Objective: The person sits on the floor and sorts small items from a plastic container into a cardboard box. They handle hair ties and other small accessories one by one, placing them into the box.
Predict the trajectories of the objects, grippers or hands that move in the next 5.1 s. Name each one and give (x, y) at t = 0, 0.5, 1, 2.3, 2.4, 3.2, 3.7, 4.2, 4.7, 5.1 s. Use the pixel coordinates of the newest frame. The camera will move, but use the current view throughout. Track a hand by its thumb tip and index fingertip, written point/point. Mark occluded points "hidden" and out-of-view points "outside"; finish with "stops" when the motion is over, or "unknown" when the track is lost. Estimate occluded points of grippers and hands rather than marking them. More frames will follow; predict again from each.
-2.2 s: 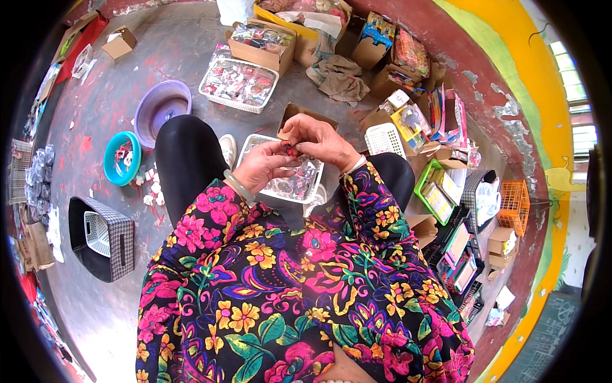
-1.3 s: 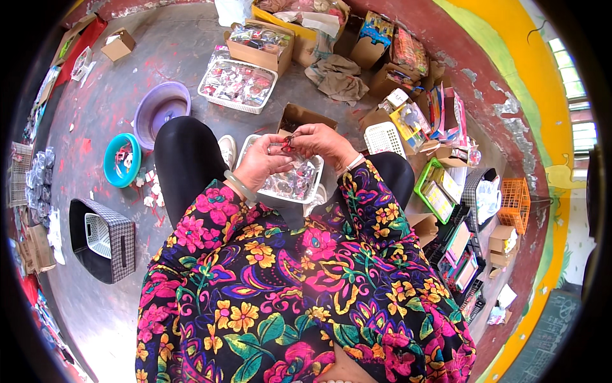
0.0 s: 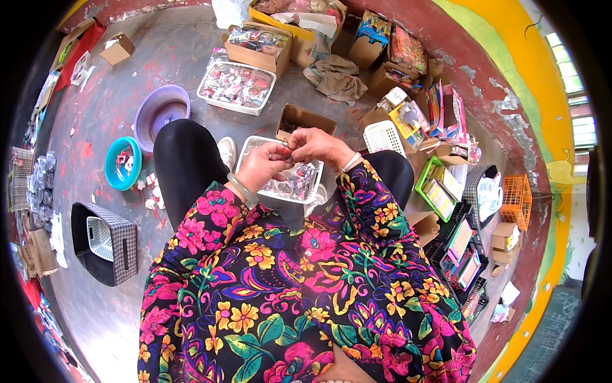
black hair ties with red charms: (285, 153) (272, 141) (274, 138) (291, 184) (292, 188) (286, 175) (294, 171) (282, 174) (285, 184) (284, 181)
small clear plastic bag: (284, 155) (276, 148) (277, 145) (293, 179) (294, 182) (285, 178) (290, 175) (281, 168) (287, 174) (286, 171)
red adhesive backing strip: hidden hidden hidden (299, 170) (301, 172) (293, 159) (287, 153) (282, 148) (286, 159) (286, 152)
left hand: (290, 163)/(290, 154) (273, 140)/(273, 136) (272, 140)/(272, 132) (269, 172)/(276, 168) (268, 180)/(277, 178) (273, 152)/(278, 158) (279, 160)/(286, 163) (261, 145)/(267, 149) (273, 152)/(278, 157) (270, 150)/(276, 154)
right hand: (292, 159)/(292, 153) (292, 150)/(284, 139) (289, 138)/(285, 137) (320, 166)/(312, 163) (319, 171)/(312, 167) (303, 183)/(305, 170) (289, 201)/(297, 179) (319, 181)/(313, 160) (302, 178)/(298, 168) (304, 179)/(301, 160)

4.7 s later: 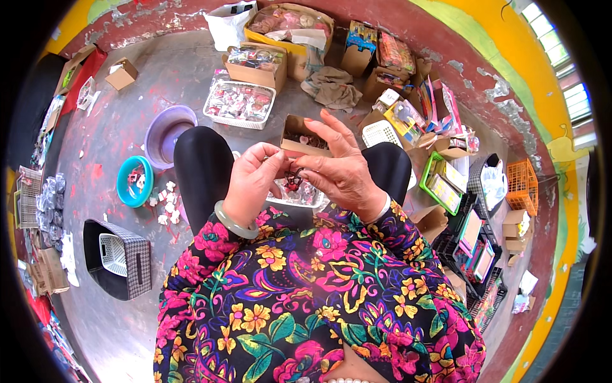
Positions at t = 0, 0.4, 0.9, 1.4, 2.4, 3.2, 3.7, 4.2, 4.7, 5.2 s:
red adhesive backing strip: (292, 157) (291, 153) (290, 153) (293, 153) (293, 148) (293, 157) hidden hidden hidden (352, 159)
left hand: (280, 152)/(284, 157) (276, 152)/(282, 156) (277, 152)/(282, 157) (278, 152)/(283, 154) (275, 158)/(284, 154) (290, 168)/(300, 157) (295, 173)/(298, 161) (293, 174)/(299, 164) (294, 175)/(299, 164) (288, 166)/(298, 161)
right hand: (308, 173)/(303, 164) (310, 174)/(305, 156) (302, 177)/(300, 153) (309, 156)/(301, 158) (313, 151)/(304, 161) (303, 165)/(302, 157) (300, 169)/(303, 163) (301, 171)/(306, 168) (302, 171)/(306, 167) (371, 154)/(369, 149)

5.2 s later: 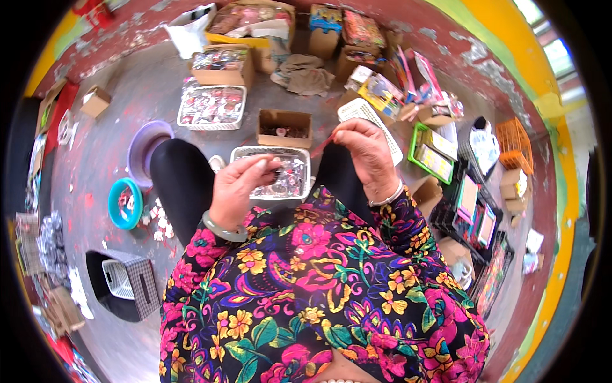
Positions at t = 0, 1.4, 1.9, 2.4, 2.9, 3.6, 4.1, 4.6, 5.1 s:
black hair ties with red charms: (274, 176) (273, 170) (269, 171) (271, 174) (277, 170) (286, 183) (284, 182) (277, 174) (276, 173)
left hand: (258, 164)/(269, 157) (249, 160)/(259, 155) (247, 161)/(257, 156) (245, 157)/(257, 151) (256, 163)/(263, 153) (255, 163)/(271, 161) (261, 163)/(270, 162) (263, 164)/(270, 162) (258, 167)/(268, 162)
right hand: (342, 135)/(339, 131) (404, 224)/(400, 231) (407, 209)/(400, 211) (382, 142)/(376, 138) (286, 158)/(281, 159) (296, 166)/(285, 160) (297, 171)/(283, 168) (286, 161)/(277, 154) (289, 163)/(284, 161)

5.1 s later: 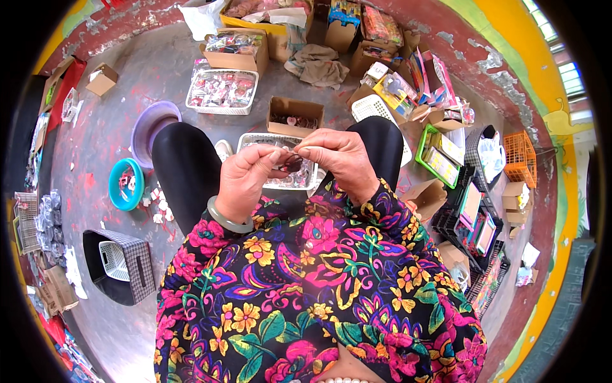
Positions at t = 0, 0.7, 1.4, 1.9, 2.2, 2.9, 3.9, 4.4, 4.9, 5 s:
black hair ties with red charms: (291, 163) (280, 152) (275, 166) hidden hidden hidden hidden hidden hidden hidden
small clear plastic bag: (291, 161) (280, 150) (275, 163) hidden hidden hidden hidden hidden hidden hidden
white perforated basket of empty bags: (381, 115) (381, 115) (381, 115) (381, 115) (382, 132) (377, 132) stops
left hand: (273, 155)/(283, 150) (267, 143)/(274, 137) (236, 128)/(240, 118) (234, 132)/(238, 123) (236, 135)/(239, 128) (238, 142)/(243, 136) (238, 144)/(243, 139) unknown
right hand: (305, 153)/(300, 151) (290, 136)/(286, 131) (287, 153)/(283, 149) (418, 105)/(417, 101) (398, 152)/(400, 151) (379, 149)/(391, 146) (376, 148)/(382, 148) (370, 149)/(380, 150) (374, 140)/(377, 140) (373, 142)/(377, 140)

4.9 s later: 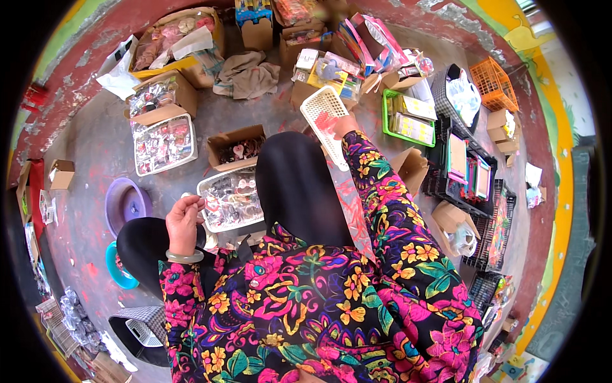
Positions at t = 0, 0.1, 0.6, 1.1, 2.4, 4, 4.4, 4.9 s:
white perforated basket of empty bags: (330, 126) (333, 126) (325, 115) (336, 105) (323, 135) (317, 129) stops
small clear plastic bag with red strip: hidden hidden hidden hidden hidden (201, 217) (212, 223) (224, 224)
left hand: (193, 204)/(197, 197) (194, 203)/(198, 196) (192, 203)/(196, 197) (194, 205)/(198, 198) (196, 204)/(201, 198) (176, 218)/(182, 210) (203, 232)/(213, 224) (216, 235)/(224, 225)
right hand: (334, 129)/(338, 127) (333, 132)/(338, 128) (316, 132)/(318, 132) (349, 129)/(349, 129) (338, 151)/(338, 149) (218, 217)/(214, 215) (216, 214)/(200, 194) (230, 223)/(225, 224)

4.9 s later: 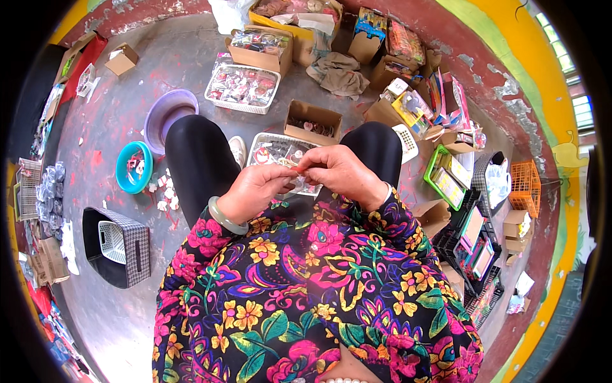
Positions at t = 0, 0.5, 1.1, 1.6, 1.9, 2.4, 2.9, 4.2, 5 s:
small clear plastic bag with red strip: (298, 172) (295, 173) (292, 175) (295, 171) (272, 167) (272, 157) (271, 132) (276, 138) (298, 131)
dark hair tie with pale charm: hidden hidden hidden hidden hidden hidden hidden (321, 124) (302, 112)
left hand: (285, 179)/(295, 175) (286, 179)/(299, 174) (288, 179)/(302, 173) (292, 178)/(296, 174) (281, 172)/(287, 163) (275, 164)/(280, 151) (261, 136)/(263, 127) (267, 141)/(271, 138) (285, 131)/(294, 129)
right hand: (308, 174)/(301, 173) (303, 174)/(299, 170) (296, 176)/(300, 168) (296, 176)/(292, 160) (284, 172)/(277, 160) (287, 156)/(277, 145) (310, 95)/(308, 94) (320, 123)/(312, 121) (310, 99)/(299, 100)

